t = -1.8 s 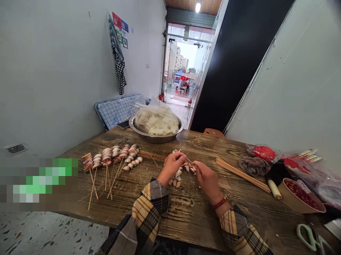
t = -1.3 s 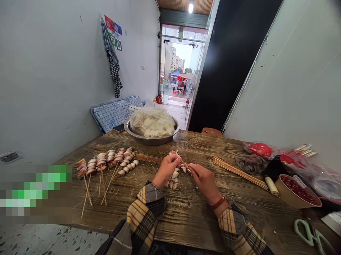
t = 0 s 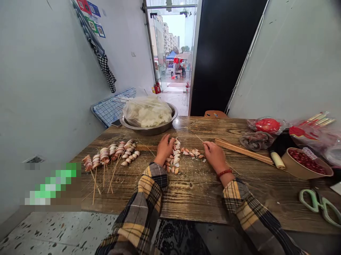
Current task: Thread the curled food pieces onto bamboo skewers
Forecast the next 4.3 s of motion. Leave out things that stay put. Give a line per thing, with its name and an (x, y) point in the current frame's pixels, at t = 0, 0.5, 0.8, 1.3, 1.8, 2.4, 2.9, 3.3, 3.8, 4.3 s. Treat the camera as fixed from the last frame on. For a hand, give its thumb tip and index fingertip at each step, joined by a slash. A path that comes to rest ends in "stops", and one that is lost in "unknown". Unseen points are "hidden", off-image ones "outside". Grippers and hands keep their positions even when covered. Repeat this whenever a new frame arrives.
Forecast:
bamboo skewer: (209, 147) (204, 150) (203, 148) (202, 149) stops
left hand: (173, 140)/(171, 136) (177, 140)/(179, 138) (168, 145)/(169, 144) (175, 168)/(178, 160) (178, 145)/(178, 144) (175, 151)/(176, 154) (171, 145)/(172, 148) (173, 149)/(174, 151) (175, 153)/(174, 155) (188, 153)/(190, 151)

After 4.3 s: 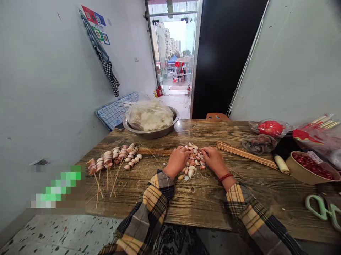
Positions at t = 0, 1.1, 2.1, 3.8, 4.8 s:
bamboo skewer: (202, 151) (196, 153) (197, 152) (192, 155) (197, 152)
left hand: (190, 156)/(192, 154) (193, 155)/(197, 148) (200, 158)/(201, 147) (197, 164)/(199, 145) (196, 154)/(195, 155)
right hand: (202, 151)/(200, 151) (193, 155)/(192, 154) (195, 153)/(192, 154) (190, 159)/(193, 158) (195, 153)/(194, 153)

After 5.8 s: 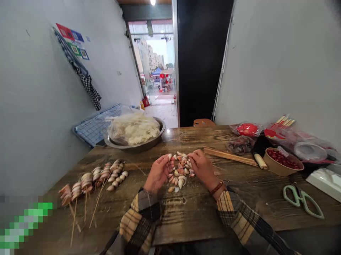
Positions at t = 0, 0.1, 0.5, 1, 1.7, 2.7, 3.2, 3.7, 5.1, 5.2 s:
bamboo skewer: (190, 157) (188, 156) (181, 162) (181, 162) (181, 161) (182, 161) (181, 160) (179, 162) (182, 163) (182, 164)
garlic clove: (169, 156) (169, 154) (169, 157) (170, 157) (172, 157) (173, 156) (174, 155) (171, 156) (177, 158) (176, 158)
left hand: (171, 157)/(172, 157) (170, 156)/(172, 156) (170, 156)/(172, 156) (170, 156)/(172, 156) (172, 156)/(174, 156) (174, 157)/(174, 156) (176, 157)/(176, 156) (174, 155)/(176, 158) (180, 159)/(181, 160) (179, 159)/(181, 160)
right hand: (190, 158)/(187, 157) (189, 160)/(185, 158) (185, 166)/(179, 162) (184, 166)/(177, 162) (185, 167)/(177, 158) (186, 168)/(178, 158) (185, 167)/(177, 159) (181, 165)/(178, 167) stops

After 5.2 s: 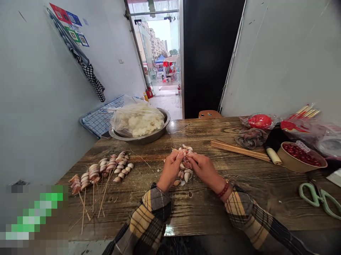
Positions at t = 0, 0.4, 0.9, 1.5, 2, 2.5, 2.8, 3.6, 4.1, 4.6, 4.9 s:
bamboo skewer: (188, 157) (188, 156) (190, 157) (200, 147) (197, 149) (191, 157) (192, 156) (191, 157) stops
garlic clove: (182, 152) (183, 152) (187, 155) (197, 145) (194, 147) (188, 155) (189, 155) (188, 156) stops
left hand: (185, 153)/(187, 154) (186, 152)/(189, 154) (189, 154)/(193, 157) (183, 164)/(188, 164) (186, 159)/(184, 164) (177, 151)/(177, 148) (172, 149)/(176, 147) (173, 149)/(174, 149) (175, 149)/(175, 148) (173, 147)/(178, 149) (175, 148)/(179, 150)
right hand: (189, 159)/(185, 159) (189, 158)/(184, 160) (189, 160)/(185, 162) (199, 150)/(196, 151) (198, 151)/(195, 153) (191, 160)/(188, 159) (192, 159)/(189, 159) (191, 160)/(189, 161) (191, 160)/(191, 166) stops

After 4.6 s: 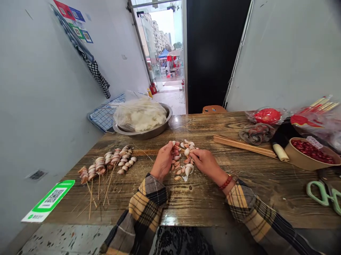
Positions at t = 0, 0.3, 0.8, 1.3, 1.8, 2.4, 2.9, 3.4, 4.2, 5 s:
bamboo skewer: (190, 153) (190, 153) (190, 152) (200, 145) (196, 146) (196, 151) (190, 155) stops
garlic clove: (187, 152) (187, 152) (188, 149) (197, 142) (194, 144) (194, 149) (187, 153) stops
garlic clove: (174, 143) (174, 143) (183, 147) (194, 139) (191, 141) (191, 147) (184, 151) stops
garlic clove: hidden hidden hidden hidden hidden (176, 149) (170, 144) (172, 145) stops
left hand: (173, 141)/(179, 144) (175, 143)/(180, 145) (186, 148)/(192, 150) (194, 165)/(191, 166) (191, 170)/(194, 167) (173, 148)/(174, 145) (171, 144)/(171, 141) (173, 144)/(174, 141) (173, 144)/(174, 140) (174, 143)/(173, 138)
right hand: (190, 154)/(190, 161) (191, 155)/(191, 161) (190, 154)/(190, 161) (199, 146)/(197, 149) (198, 148)/(195, 150) (195, 155)/(194, 155) (190, 156)/(189, 159) stops

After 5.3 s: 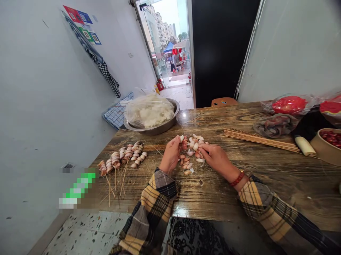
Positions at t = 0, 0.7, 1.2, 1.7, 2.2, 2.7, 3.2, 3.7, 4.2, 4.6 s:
bamboo skewer: (198, 149) (199, 149) (198, 149) (195, 147) (194, 145) (194, 144) (196, 146) (195, 149) (196, 144) (207, 138)
garlic clove: (196, 147) (196, 147) (196, 147) (194, 144) (193, 141) (193, 142) (195, 144) (193, 146) (194, 142) (205, 135)
garlic clove: (192, 145) (193, 145) (193, 144) (190, 141) (188, 139) (187, 137) (190, 140) (189, 144) (191, 138) (202, 133)
garlic clove: (182, 138) (183, 139) (189, 141) (187, 139) (185, 137) (184, 135) (185, 136) (184, 138) (188, 136) (199, 130)
left hand: (180, 136)/(186, 138) (184, 138)/(188, 139) (191, 140)/(196, 144) (195, 144)/(194, 143) (194, 142)/(193, 144) (194, 142)/(196, 142) (193, 141)/(197, 141) (184, 136)/(187, 138) (185, 138)/(190, 135) (193, 152)/(193, 150)
right hand: (200, 150)/(200, 156) (200, 150)/(200, 156) (200, 149)/(200, 157) (198, 148)/(197, 155) (198, 149)/(193, 150) (197, 148)/(194, 153) (197, 149)/(194, 154) (197, 150)/(195, 156) (198, 147)/(195, 152) (209, 141)/(204, 143)

